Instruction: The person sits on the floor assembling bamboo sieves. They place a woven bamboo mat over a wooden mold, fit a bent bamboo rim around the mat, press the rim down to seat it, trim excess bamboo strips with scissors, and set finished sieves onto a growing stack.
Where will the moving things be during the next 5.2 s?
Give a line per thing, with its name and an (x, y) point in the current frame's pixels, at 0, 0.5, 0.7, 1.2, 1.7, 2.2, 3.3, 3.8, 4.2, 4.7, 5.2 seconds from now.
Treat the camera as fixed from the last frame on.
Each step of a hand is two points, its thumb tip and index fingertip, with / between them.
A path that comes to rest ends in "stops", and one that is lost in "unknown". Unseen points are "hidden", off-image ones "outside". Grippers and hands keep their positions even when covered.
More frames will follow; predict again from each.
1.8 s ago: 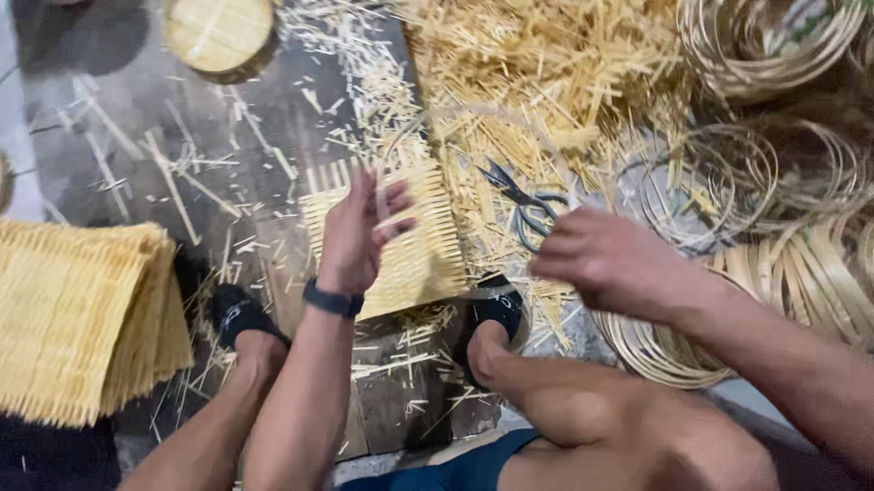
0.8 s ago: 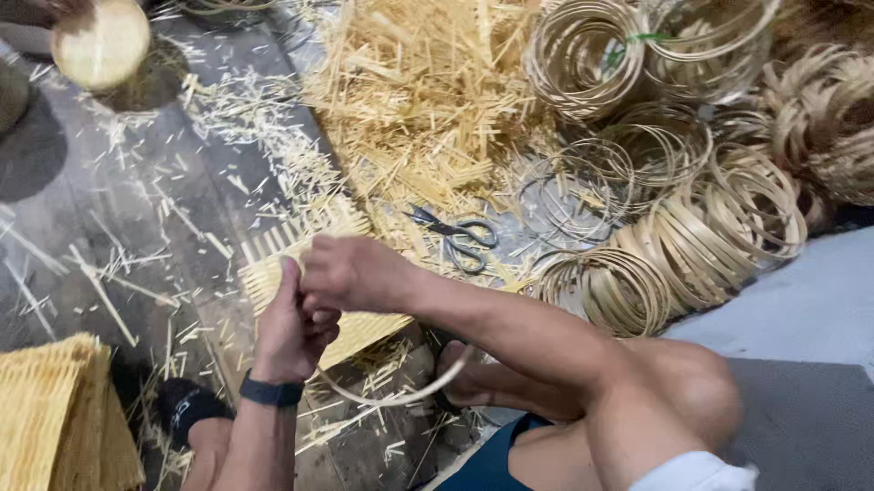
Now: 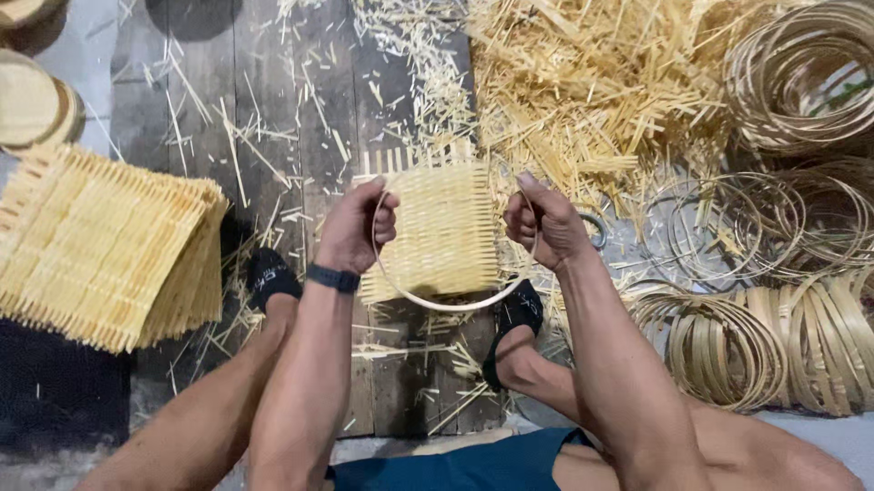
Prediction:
woven bamboo mat: (430, 228) (430, 228) (430, 228) (430, 228) (430, 228) (430, 228) (425, 226) (424, 231) (425, 229) (422, 233) (456, 217)
thin bamboo hoop: (453, 232) (432, 218) (430, 218) (424, 229) (427, 227) (428, 229) (427, 226) (426, 234) (427, 232) (424, 235) (452, 216)
left hand: (378, 180)/(382, 203) (354, 178)/(364, 198) (362, 203)/(360, 201) (368, 234)/(362, 228) (372, 234)/(364, 231) (375, 234)/(368, 231) (418, 176)/(412, 185) (418, 173)/(404, 193) (416, 168)/(406, 187) (383, 183)/(387, 202) (434, 239)/(428, 229)
right hand: (527, 174)/(522, 209) (513, 186)/(493, 193) (491, 205)/(496, 195) (479, 215)/(482, 204) (478, 215)/(482, 209) (480, 213)/(486, 209) (427, 174)/(421, 167) (442, 175)/(453, 201) (435, 159)/(445, 184) (400, 169)/(411, 188) (588, 225)/(601, 224)

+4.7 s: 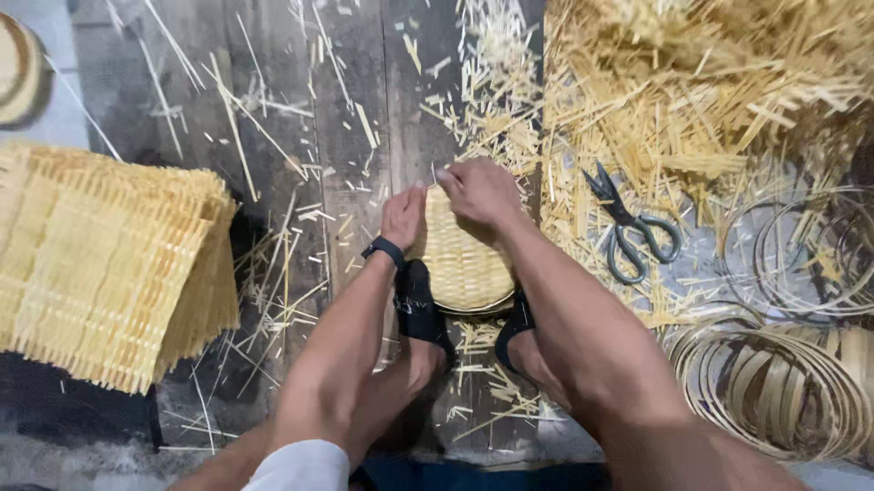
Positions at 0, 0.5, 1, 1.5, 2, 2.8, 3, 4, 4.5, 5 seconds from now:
dark metal scissors: (628, 222) (628, 222) (615, 223) (616, 241) (599, 261) (585, 231) (567, 223) (566, 221) (574, 225) (570, 229)
round wooden mold: hidden (487, 218) (470, 249) (472, 245) (471, 240) (487, 239) (486, 244) (496, 253) (488, 253) (481, 258)
woven bamboo mat: (467, 248) (513, 243) (473, 248) (477, 245) (474, 240) (490, 246) (490, 251) (498, 254) (486, 252) (481, 254)
thin bamboo hoop: (467, 245) (505, 233) (467, 252) (472, 247) (471, 241) (486, 242) (486, 247) (496, 254) (488, 254) (481, 259)
left hand: (420, 178)/(422, 195) (484, 267)/(478, 256) (500, 274)/(480, 211) (496, 279)/(512, 228) (504, 258)/(473, 211) (505, 285)/(494, 206) (508, 286)/(504, 209) (491, 304)/(523, 233) (525, 288)/(523, 232) (506, 293)/(523, 256)
right hand: (443, 170)/(455, 189) (672, 250)/(685, 244) (614, 256)/(632, 235) (592, 265)/(601, 277) (571, 275)/(584, 291) (590, 244)/(608, 231) (591, 241)/(604, 225) (591, 232)/(607, 215) (592, 238)/(604, 223) (580, 238)/(597, 220)

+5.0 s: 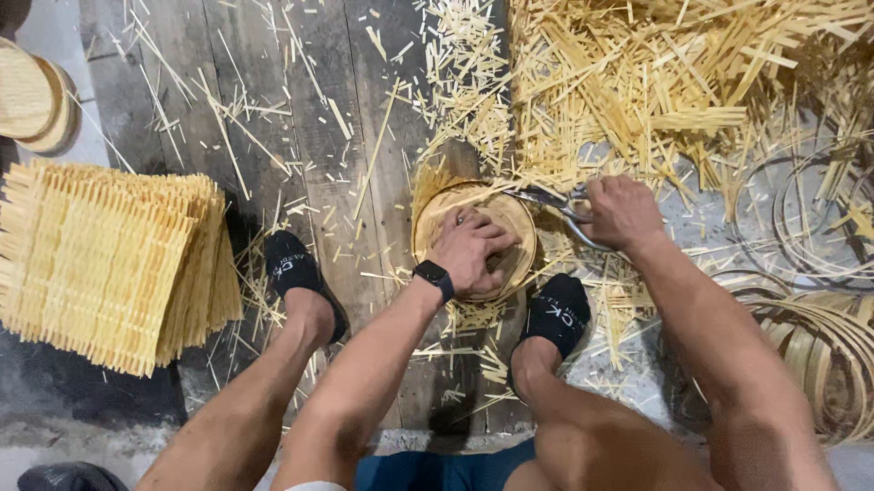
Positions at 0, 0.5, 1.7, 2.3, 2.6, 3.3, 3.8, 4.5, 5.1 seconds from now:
dark metal scissors: (560, 205) (544, 199) (546, 201) (640, 174) stops
round wooden mold: (474, 241) (469, 236) (466, 241) (469, 250) (481, 262) (477, 255) (478, 240) (505, 230) (545, 238)
woven bamboo mat: (472, 237) (469, 231) (466, 241) (469, 247) (481, 257) (477, 252) (478, 238) (494, 210) (381, 110)
thin bamboo hoop: (474, 243) (469, 236) (466, 241) (469, 247) (481, 257) (477, 252) (478, 238) (494, 210) (381, 110)
left hand: (495, 275)/(512, 236) (503, 253)/(463, 197) (479, 273)/(501, 239) (450, 182)/(445, 202) (494, 198)/(486, 200) (431, 230)/(423, 229) (445, 269)/(457, 268) (481, 233)/(474, 204) (363, 180)/(362, 173)
right hand: (576, 214)/(594, 194) (557, 221)/(586, 189) (569, 219)/(592, 191) (620, 210)/(676, 190) (531, 234)/(535, 233) (529, 258)/(530, 259) (526, 264)/(521, 266) (503, 244)/(496, 233) (588, 251)/(570, 230)

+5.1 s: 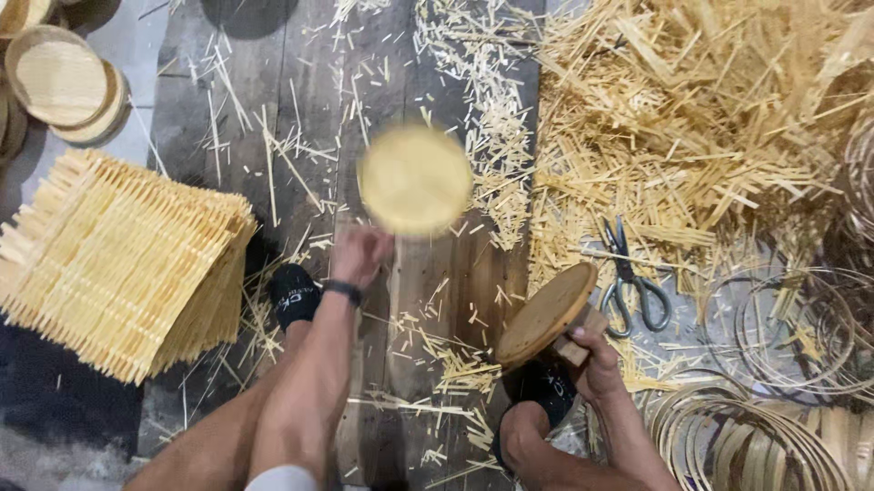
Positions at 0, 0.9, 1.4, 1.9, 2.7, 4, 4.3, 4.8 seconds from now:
round wooden mold: (549, 316) (469, 289) (469, 289) (469, 289) (469, 289) hidden hidden hidden
woven bamboo mat: (414, 180) outside outside hidden hidden hidden hidden hidden
thin bamboo hoop: (414, 180) outside outside hidden hidden hidden hidden hidden
woven bamboo mat: (109, 262) (109, 262) (185, 209) (186, 202) (437, 218) (470, 280) stops
thin bamboo hoop: hidden hidden hidden hidden hidden (783, 356) (582, 370) (536, 434)
thin bamboo hoop: hidden hidden hidden hidden hidden hidden (519, 307) (588, 326)
woven bamboo mat: hidden hidden hidden (169, 226) (195, 227) stops
left hand: (383, 236)/(384, 229) (280, 261)/(256, 212) (258, 231)/(242, 217) (248, 280)/(197, 220) (405, 299)/(416, 273) (367, 256)/(346, 236) (478, 236)/(498, 256) (476, 333)/(492, 337)
right hand: (578, 335)/(562, 313) (510, 329)/(501, 330) (519, 320)/(512, 323) (530, 317)/(519, 317) (573, 283)/(543, 284) (731, 376)/(724, 365) (654, 460)/(632, 445) (553, 371)/(568, 358)

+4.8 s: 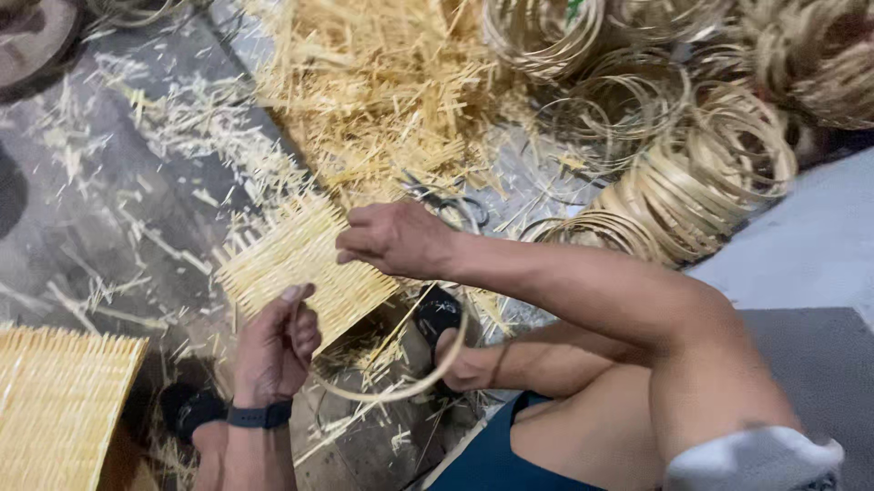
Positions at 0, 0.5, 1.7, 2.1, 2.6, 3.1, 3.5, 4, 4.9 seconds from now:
thin bamboo hoop: (382, 321) (398, 309) (310, 260) (319, 269) (323, 268) (329, 273) (320, 268) (328, 272) (333, 276)
thin bamboo hoop: (437, 245) (421, 225) stops
left hand: (291, 287)/(314, 285) (276, 240)/(311, 289) (235, 283)/(243, 278) (274, 307)/(266, 305) (280, 303)/(269, 302) (283, 304)/(275, 314) (276, 301)/(267, 299) (282, 301)/(273, 301) (298, 238)/(296, 232)
right hand: (341, 264)/(346, 250) (321, 287)/(324, 271) (359, 223)/(360, 216) (358, 231)/(357, 222) (361, 227)/(365, 227) (369, 237)/(380, 242) (356, 233)/(357, 225) (366, 234)/(369, 229) (343, 331)/(315, 295)

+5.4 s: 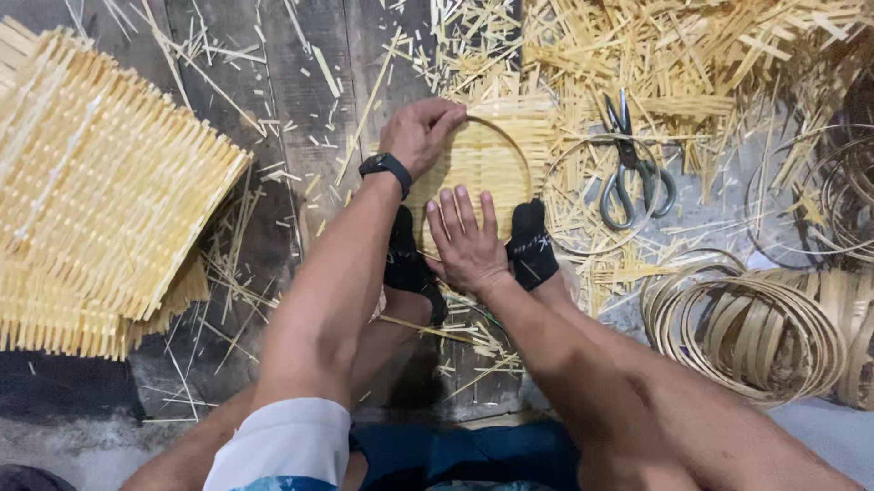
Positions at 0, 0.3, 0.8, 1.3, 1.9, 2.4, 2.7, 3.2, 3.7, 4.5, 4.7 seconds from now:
dark metal scissors: (630, 161) (630, 161) (630, 161) (630, 161) (630, 161) (630, 161) (630, 161) (625, 159) (604, 220) (552, 192) (557, 180)
round wooden mold: hidden hidden hidden hidden hidden (468, 135) (451, 181) (442, 169) (468, 178) (467, 189) (469, 190)
woven bamboo mat: (471, 177) (476, 180) (462, 196) (459, 196) (456, 196) (492, 148) (456, 189) (446, 171) (469, 176) (470, 189) (473, 191)
thin bamboo hoop: (464, 188) (465, 189) (461, 197) (459, 195) (454, 197) (479, 139) (450, 183) (442, 171) (465, 176) (467, 187) (469, 188)
thin bamboo hoop: (601, 195) (601, 195) (601, 195) (601, 195) (601, 195) (615, 263) outside (802, 194) (731, 171) stops
left hand: (460, 113)/(458, 110) (464, 114)/(462, 107) (461, 107)/(450, 117) (393, 125)/(397, 142) (401, 124)/(392, 124) (459, 174)/(450, 163) (436, 251)/(440, 224) (479, 162)/(390, 138) (481, 207)/(455, 124) (504, 213)/(470, 145) (497, 223)/(476, 149)
right hand: (427, 260)/(430, 203) (461, 200)/(455, 177) (496, 114)/(488, 136) (403, 121)/(425, 127) (498, 108)/(511, 96) (586, 239)/(583, 229) (810, 261)/(825, 258) (613, 206)/(645, 187) (577, 255)/(581, 250) (543, 213)/(576, 192) (568, 191)/(585, 182)

